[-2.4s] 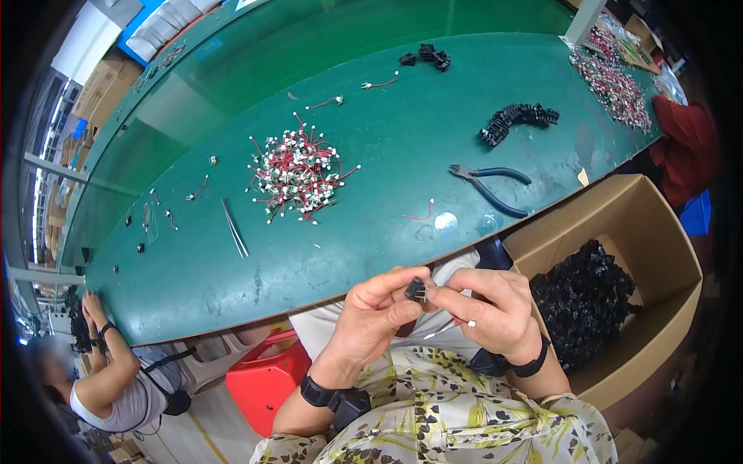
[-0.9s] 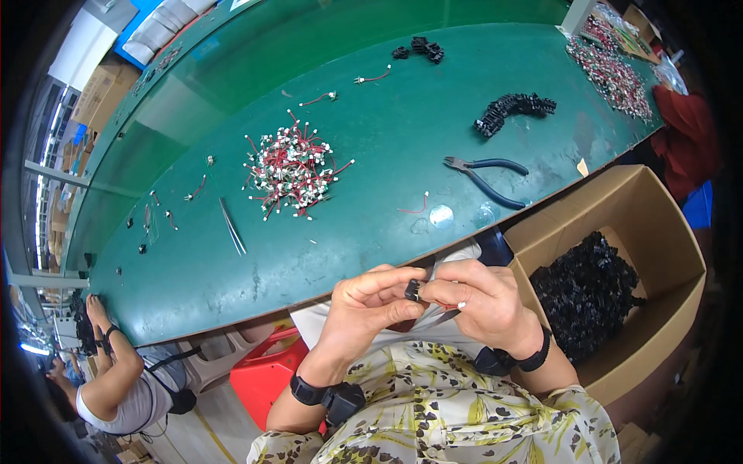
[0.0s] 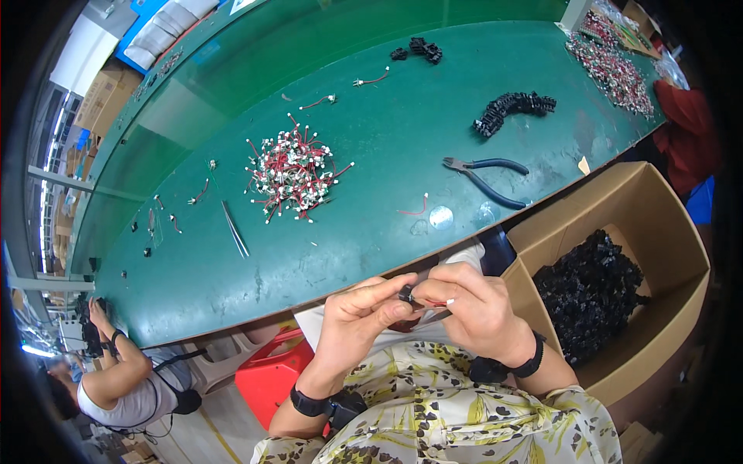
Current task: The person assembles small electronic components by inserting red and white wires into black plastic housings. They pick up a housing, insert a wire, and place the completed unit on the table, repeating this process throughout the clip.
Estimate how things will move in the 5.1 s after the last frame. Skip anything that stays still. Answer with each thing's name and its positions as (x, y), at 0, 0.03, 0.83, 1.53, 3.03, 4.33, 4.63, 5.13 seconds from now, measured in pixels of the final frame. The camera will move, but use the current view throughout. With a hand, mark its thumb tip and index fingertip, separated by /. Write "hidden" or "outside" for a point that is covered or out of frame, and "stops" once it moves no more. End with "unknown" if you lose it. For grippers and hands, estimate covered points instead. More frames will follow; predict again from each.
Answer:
black plastic housing: (406, 293) (406, 294) (404, 285) (404, 291) (396, 298) (406, 297) (408, 306) (406, 276)
red wire with white connector: (437, 303) (435, 303) (433, 277) (425, 280) (420, 294) (420, 300) (451, 331) (429, 282)
metal tweezers: (437, 314) (437, 315) (430, 303) (425, 293) (459, 267) (439, 326) (427, 339) (447, 291)
left hand: (404, 307)/(412, 275) (404, 306)/(413, 276) (405, 295)/(410, 268) (403, 296)/(414, 275) (388, 298)/(387, 278) (406, 312)/(410, 279) (407, 320)/(415, 290) (396, 286)/(407, 261)
right hand: (441, 298)/(426, 289) (440, 298)/(425, 289) (426, 288)/(418, 276) (430, 291)/(424, 281) (443, 286)/(442, 288) (439, 306)/(426, 292) (437, 314)/(422, 301) (436, 298)/(436, 272)

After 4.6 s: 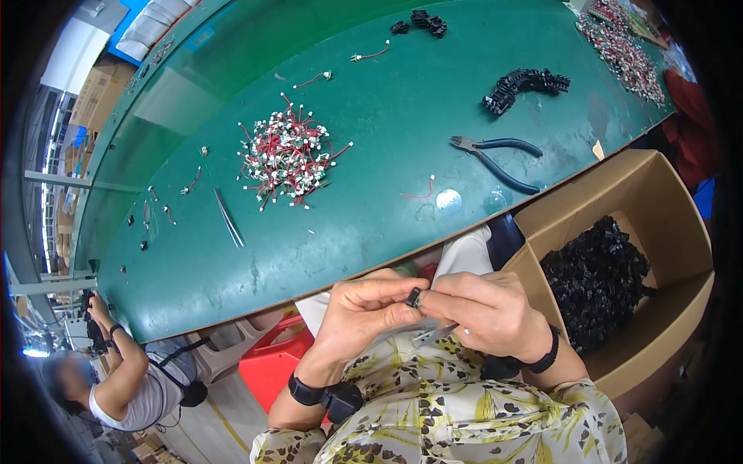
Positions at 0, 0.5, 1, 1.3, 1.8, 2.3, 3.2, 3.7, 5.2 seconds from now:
black plastic housing: (413, 298) (411, 267) (411, 274) (406, 284) (405, 284) (403, 285) (411, 290) (399, 270) hidden
red wire with white connector: (460, 327) (436, 273) (437, 312) (434, 316) (433, 306) hidden hidden hidden hidden
metal tweezers: (434, 335) (456, 284) (452, 276) (428, 290) (427, 288) (423, 287) (428, 289) (427, 270) hidden
left hand: (412, 314)/(421, 281) (400, 278)/(412, 249) (402, 283)/(408, 248) (404, 296)/(411, 266) (408, 298)/(411, 269) (412, 299)/(413, 269) (415, 301)/(416, 277) (408, 281)/(402, 248) (78, 303)/(60, 293)
right hand: (445, 308)/(429, 295) (444, 291)/(444, 263) (431, 285)/(429, 257) (441, 297)/(439, 282) (438, 298)/(438, 282) (436, 296)/(434, 281) (434, 298)/(430, 281) (426, 280)/(423, 266) (600, 125)/(596, 104)

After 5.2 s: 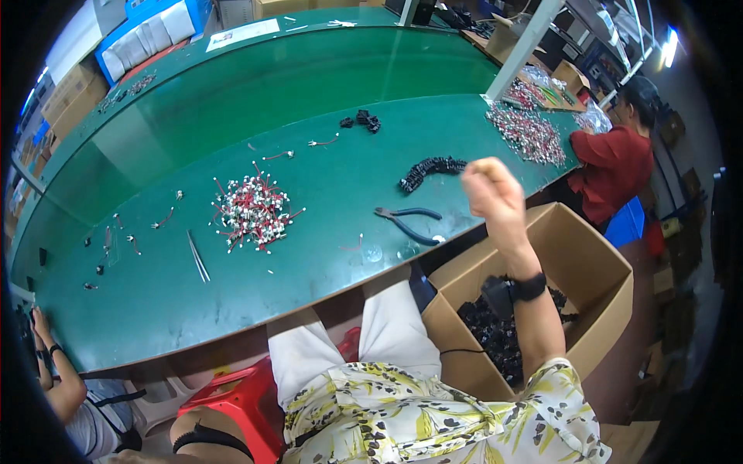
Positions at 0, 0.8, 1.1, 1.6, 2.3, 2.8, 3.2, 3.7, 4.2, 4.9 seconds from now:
metal tweezers: hidden hidden (425, 180) (394, 216) (289, 280) (276, 272) (284, 281) (318, 271) (328, 270) (342, 192)
black plastic housing: hidden (411, 175) (396, 191) (360, 222) (267, 276) (260, 287) (266, 292) (295, 292) (300, 281) (290, 266)
left hand: (42, 294)/(26, 274) (417, 190)/(405, 166) (410, 195)/(402, 178) (374, 228)/(372, 215) (281, 280)/(284, 262) (239, 289)/(261, 276) (252, 294)/(266, 285) (280, 300)/(288, 282) (296, 287)/(297, 275) (288, 275)/(297, 258)
right hand: (473, 189)/(472, 177) (422, 189)/(415, 172) (419, 201)/(411, 184) (381, 236)/(371, 204) (287, 287)/(264, 261) (266, 289)/(257, 271) (272, 289)/(267, 276) (300, 288)/(295, 279) (306, 279)/(296, 271) (320, 210)/(327, 208)

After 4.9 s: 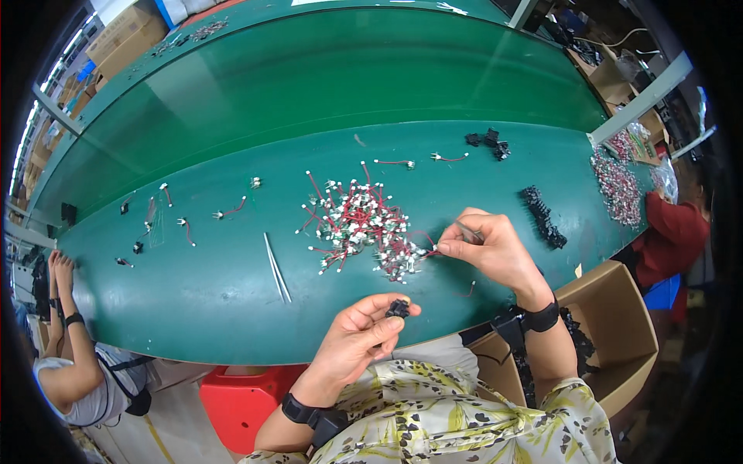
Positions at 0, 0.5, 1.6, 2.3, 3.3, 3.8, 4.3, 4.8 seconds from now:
metal tweezers: (469, 232) (474, 229) (486, 291) (485, 363) (479, 371) (483, 378) (480, 373) (476, 364)
black plastic housing: (398, 309) (406, 303) (430, 335) (423, 322) (435, 328) (435, 322) (437, 329) (433, 328)
red wire with white connector: (430, 252) (432, 242) (454, 297) (450, 330) (452, 332) (453, 335) (452, 338) (445, 338)
left hand: (396, 319)/(406, 299) (407, 312)/(413, 293) (437, 353)/(440, 322) (416, 333)/(432, 310) (430, 341)/(440, 315) (430, 333)/(443, 310) (437, 342)/(445, 315) (431, 339)/(443, 319)
right hand: (441, 247)/(446, 243) (449, 239)/(448, 234) (459, 305)/(449, 310) (455, 334)/(458, 326) (463, 344)/(464, 332) (467, 343)/(468, 337) (464, 345)/(465, 335) (455, 341)/(457, 330)

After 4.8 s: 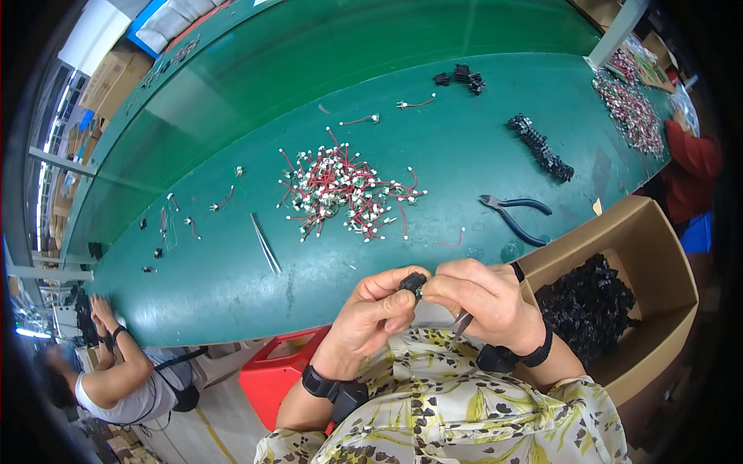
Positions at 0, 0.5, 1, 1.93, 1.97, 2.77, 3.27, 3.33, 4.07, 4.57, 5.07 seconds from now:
metal tweezers: (462, 324) (455, 326) (479, 297) (461, 329) (461, 329) (431, 300) (420, 288) (429, 288) (429, 292) (447, 280) (450, 279)
black plastic housing: (413, 284) (414, 289) (417, 281) (428, 309) (429, 308) (415, 297) (402, 284) (402, 286) (417, 292) (415, 283) (413, 296)
red wire with white connector: (423, 293) (433, 296) (444, 298) (427, 332) (427, 332) (411, 323) (401, 317) (400, 318) hidden hidden hidden
black plastic housing: hidden hidden hidden hidden hidden (383, 308) (372, 301) (370, 302) (369, 304) (368, 305) (367, 317)
left hand: (410, 296)/(425, 274) (412, 300)/(423, 276) (412, 294)/(426, 266) (413, 302)/(427, 289) (417, 304)/(429, 289) (419, 307)/(420, 283) (408, 293)/(401, 271) (410, 297)/(400, 274) (420, 303)/(413, 284) (413, 300)/(403, 269) (413, 309)/(404, 291)
right hand: (438, 297)/(433, 283) (445, 299)/(432, 289) (428, 298)/(427, 258) (445, 315)/(427, 293) (446, 314)/(426, 293) (451, 307)/(446, 290) (432, 296)/(429, 278) (439, 297)/(436, 277) (436, 299)/(432, 285) (427, 290)/(421, 274) (424, 296)/(418, 283)

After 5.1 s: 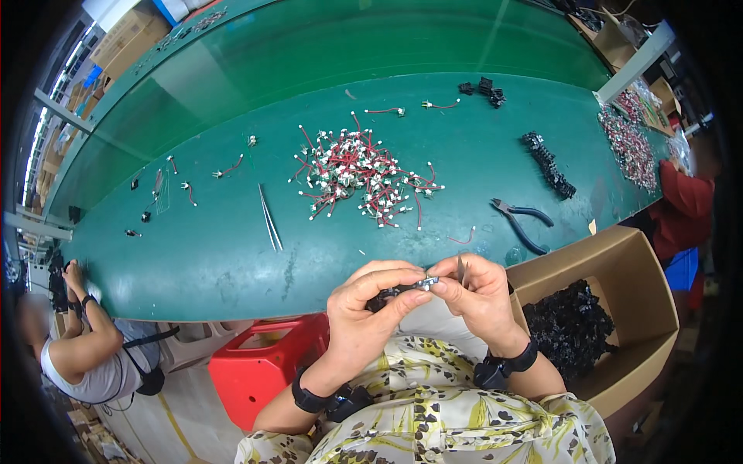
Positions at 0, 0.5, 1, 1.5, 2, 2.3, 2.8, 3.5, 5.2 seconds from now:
metal tweezers: (461, 271) (449, 273) (439, 263) (424, 280) (412, 283) (432, 271) (437, 296) (456, 235) (471, 269)
black plastic housing: (425, 284) (410, 278) (213, 236) (156, 240) (156, 223) (156, 223) (156, 223) (156, 223) hidden
black plastic housing: hidden hidden hidden hidden hidden (305, 262) (410, 286) (391, 270) (415, 276)
black plastic housing: (376, 303) (364, 301) (197, 262) (225, 274) (259, 287) (283, 295) (379, 325) (371, 307) (376, 295)
left hand: (423, 298)/(418, 278) (407, 291)/(404, 273) (213, 244)/(213, 236) (155, 249)/(158, 241) (134, 237)/(136, 230) (282, 267)/(308, 232) (397, 288)/(418, 260) (379, 273)/(395, 254) (420, 291)/(417, 259)
right hand: (434, 287)/(429, 273) (422, 284)/(417, 267) (412, 276)/(408, 266) (404, 287)/(403, 276) (393, 289)/(393, 279) (403, 286)/(402, 271) (423, 306)/(424, 273) (451, 241)/(446, 225) (439, 285)/(437, 272)

